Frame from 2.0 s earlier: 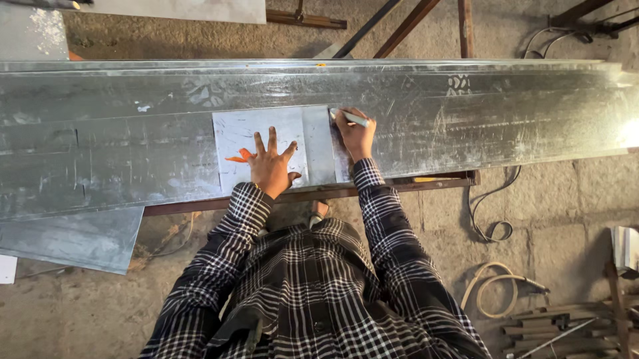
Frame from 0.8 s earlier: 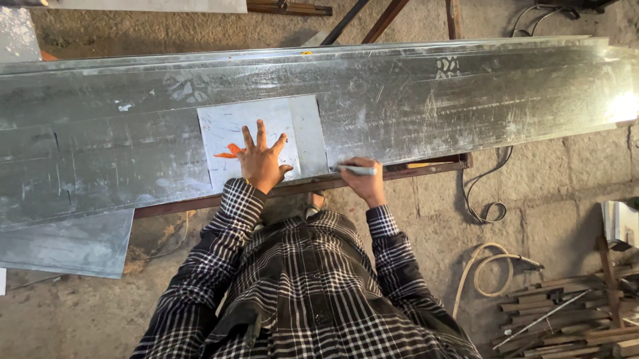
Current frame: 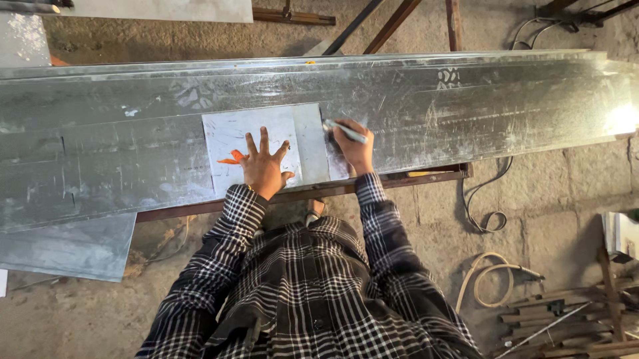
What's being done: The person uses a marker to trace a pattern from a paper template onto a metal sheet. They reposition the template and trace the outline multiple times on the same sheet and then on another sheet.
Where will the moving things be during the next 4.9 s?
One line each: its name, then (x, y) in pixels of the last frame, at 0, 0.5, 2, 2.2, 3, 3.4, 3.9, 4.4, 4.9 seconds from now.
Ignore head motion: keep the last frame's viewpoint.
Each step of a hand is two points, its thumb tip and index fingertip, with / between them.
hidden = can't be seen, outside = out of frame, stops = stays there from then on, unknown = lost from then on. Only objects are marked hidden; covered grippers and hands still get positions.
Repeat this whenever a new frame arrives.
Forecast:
pale rectangular template: (266, 150) (266, 151) (370, 146) (369, 145) (362, 139) (358, 137) (355, 138) (358, 137) (350, 141)
gray marker pen: (346, 131) (338, 121) (436, 166) (435, 167) (430, 161) (424, 164) (423, 163) (425, 161) (443, 120)
left hand: (293, 177)/(287, 142) (294, 178)/(288, 143) (326, 195)/(322, 158) (325, 193)/(319, 155) (317, 187)/(309, 146) (315, 186)/(303, 147) (312, 187)/(301, 150) (315, 186)/(305, 149) (354, 181)/(351, 141)
right hand: (337, 128)/(337, 121) (328, 121)/(332, 110) (424, 177)/(429, 159) (421, 179)/(426, 159) (418, 172)/(417, 146) (413, 172)/(412, 149) (412, 171)/(410, 144) (416, 168)/(414, 153) (441, 113)/(433, 109)

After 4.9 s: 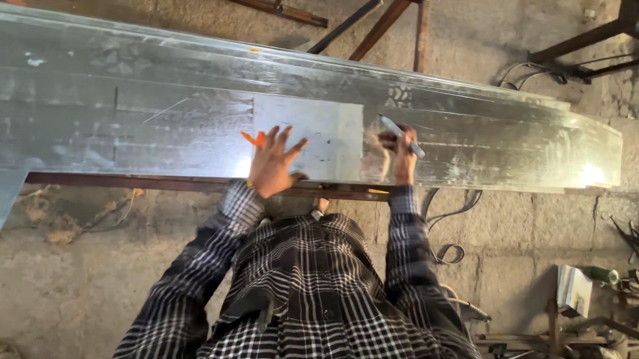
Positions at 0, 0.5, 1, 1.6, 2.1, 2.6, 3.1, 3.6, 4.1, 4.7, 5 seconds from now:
pale rectangular template: (308, 140) (296, 142) (297, 141) (297, 141) (296, 139) (296, 143) (294, 144) (277, 141) (277, 141) (179, 137) (260, 150)
gray marker pen: (401, 137) (377, 122) (382, 160) (376, 181) (375, 174) (377, 127) (374, 142) (395, 135) (336, 156) (291, 134) (322, 181)
long galvanized metal strip: (235, 135) (235, 135) (235, 135) (235, 135) (235, 135) (235, 135) (235, 135) (210, 133) (144, 150) (183, 107) hidden
left hand: (304, 179)/(306, 139) (316, 176)/(322, 142) (318, 175)/(323, 142) (318, 175)/(323, 142) (318, 175)/(324, 141) (318, 177)/(323, 143) (316, 177)/(321, 143) (211, 119)/(193, 97) (118, 137)/(99, 119) (135, 135)/(121, 110) (269, 162)/(262, 132)
right hand: (400, 130)/(394, 125) (368, 118)/(369, 115) (374, 157)/(374, 154) (364, 176)/(367, 173) (365, 170)/(368, 165) (370, 125)/(371, 119) (362, 144)/(366, 135) (379, 135)/(412, 117) (318, 155)/(340, 144) (272, 145)/(291, 114) (305, 197)/(316, 169)

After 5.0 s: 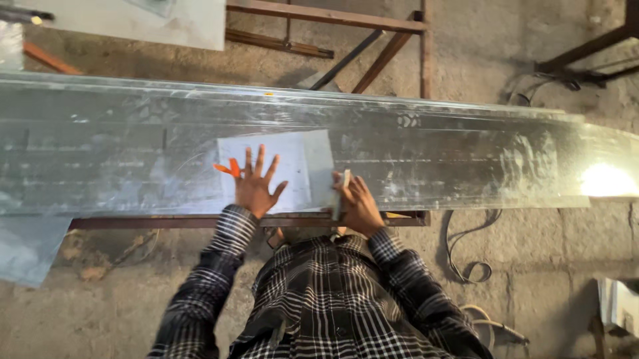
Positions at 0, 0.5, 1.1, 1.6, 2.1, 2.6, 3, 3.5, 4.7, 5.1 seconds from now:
pale rectangular template: (277, 173) (319, 174) (319, 186) (323, 177) (319, 171) (319, 170) (320, 170) (321, 170) (291, 167) (291, 165)
gray marker pen: (341, 194) (404, 151) (365, 206) (378, 198) (378, 198) (378, 197) (380, 197) (381, 197) (370, 140) (377, 162)
long galvanized metal strip: (255, 179) (250, 172) (248, 184) (236, 175) stops
left hand: (287, 183)/(277, 156) (210, 147)/(192, 127) (262, 230)/(259, 187) (272, 225)/(265, 183) (271, 220)/(260, 183) (267, 217)/(260, 186) (268, 217)/(260, 186) (270, 217)/(260, 185) (314, 195)/(315, 163) (314, 192)/(314, 161)
right hand: (327, 212)/(334, 184) (388, 152)/(413, 132) (346, 236)/(359, 205) (370, 210)/(372, 195) (366, 210)/(367, 177) (371, 208)/(369, 182) (369, 211)/(369, 177) (369, 212)/(370, 178) (362, 138)/(363, 135) (367, 159)/(367, 157)

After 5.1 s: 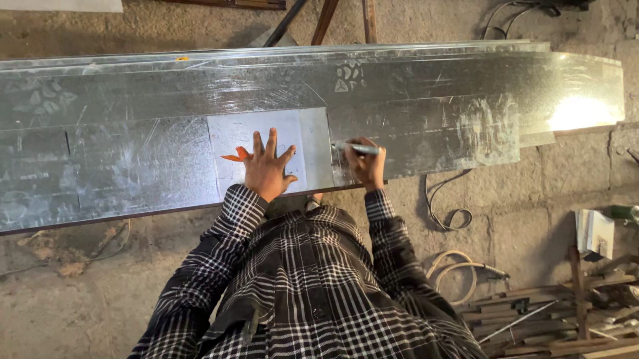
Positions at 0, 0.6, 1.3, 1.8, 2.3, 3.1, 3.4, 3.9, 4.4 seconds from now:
pale rectangular template: (271, 153) (271, 153) (270, 155) (268, 153) (285, 155) (305, 153) (308, 154) (306, 149) (305, 148)
gray marker pen: (358, 149) (355, 175) (349, 125) (355, 139) (350, 181) (371, 178) (373, 178) (376, 175) (373, 173)
left hand: (294, 182)/(293, 148) (296, 183)/(295, 150) (294, 183)/(293, 149) (295, 181)/(293, 147) (295, 184)/(291, 149) (256, 199)/(254, 162) (259, 201)/(252, 159) (259, 198)/(248, 156) (257, 198)/(247, 155)
right hand: (348, 145)/(348, 144) (346, 172)/(346, 167) (341, 124)/(342, 118) (344, 138)/(345, 133) (339, 199)/(343, 174) (357, 189)/(362, 174) (361, 189)/(364, 174) (362, 186)/(363, 169) (361, 187)/(362, 167)

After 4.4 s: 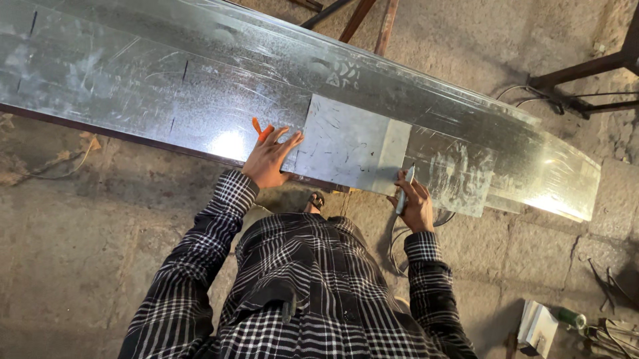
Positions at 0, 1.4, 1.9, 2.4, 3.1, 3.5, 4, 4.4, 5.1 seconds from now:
pale rectangular template: (352, 145) (326, 130) (328, 128) (326, 129) (326, 129) (327, 126) (336, 129) (338, 135) (372, 154)
gray marker pen: (405, 189) (407, 129) (406, 149) (398, 173) (396, 173) (399, 174) (404, 175) (421, 183) (421, 199)
left hand: (289, 176)/(300, 131) (331, 168)/(342, 135) (333, 168)/(343, 133) (332, 169)/(341, 135) (330, 168)/(341, 134) (331, 168)/(341, 134) (342, 168)/(351, 135) (344, 173)/(353, 137) (348, 189)/(358, 149)
right hand: (388, 199)/(398, 181) (399, 122)/(403, 120) (398, 146)/(399, 143) (392, 169)/(394, 165) (389, 170)/(392, 164) (394, 172)/(395, 168) (395, 174)/(401, 165) (414, 180)/(425, 165) (408, 204)/(416, 189)

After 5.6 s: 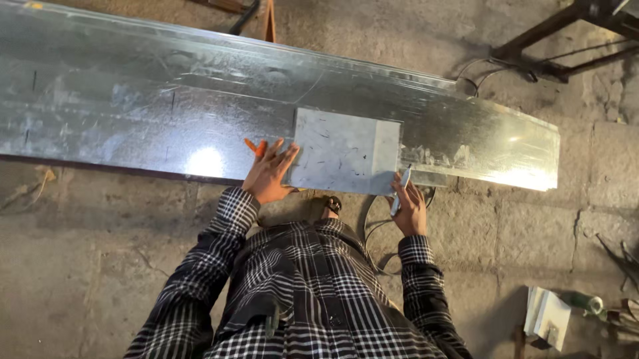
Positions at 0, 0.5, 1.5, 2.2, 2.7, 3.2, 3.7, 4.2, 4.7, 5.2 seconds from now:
pale rectangular template: (345, 153) (346, 149) (346, 151) (347, 152) (337, 152) (333, 151) stops
gray marker pen: (400, 190) (402, 190) (404, 189) (406, 191) (413, 158) (406, 150) (407, 150) (410, 164) (406, 147) (406, 172)
left hand: (294, 190)/(296, 146) (292, 188)/(292, 142) (295, 189)/(290, 142) (296, 191)/(292, 145) (339, 187)/(351, 147) (343, 176)/(360, 149) (343, 185)/(360, 153) stops
right hand: (387, 197)/(393, 183) (386, 197)/(393, 179) (388, 197)/(395, 181) (388, 197)/(397, 175) (414, 156)/(417, 146) (395, 144)/(398, 142) (400, 144)/(399, 143) (399, 162)/(402, 159) (397, 145)/(403, 137) (395, 169)/(399, 166)

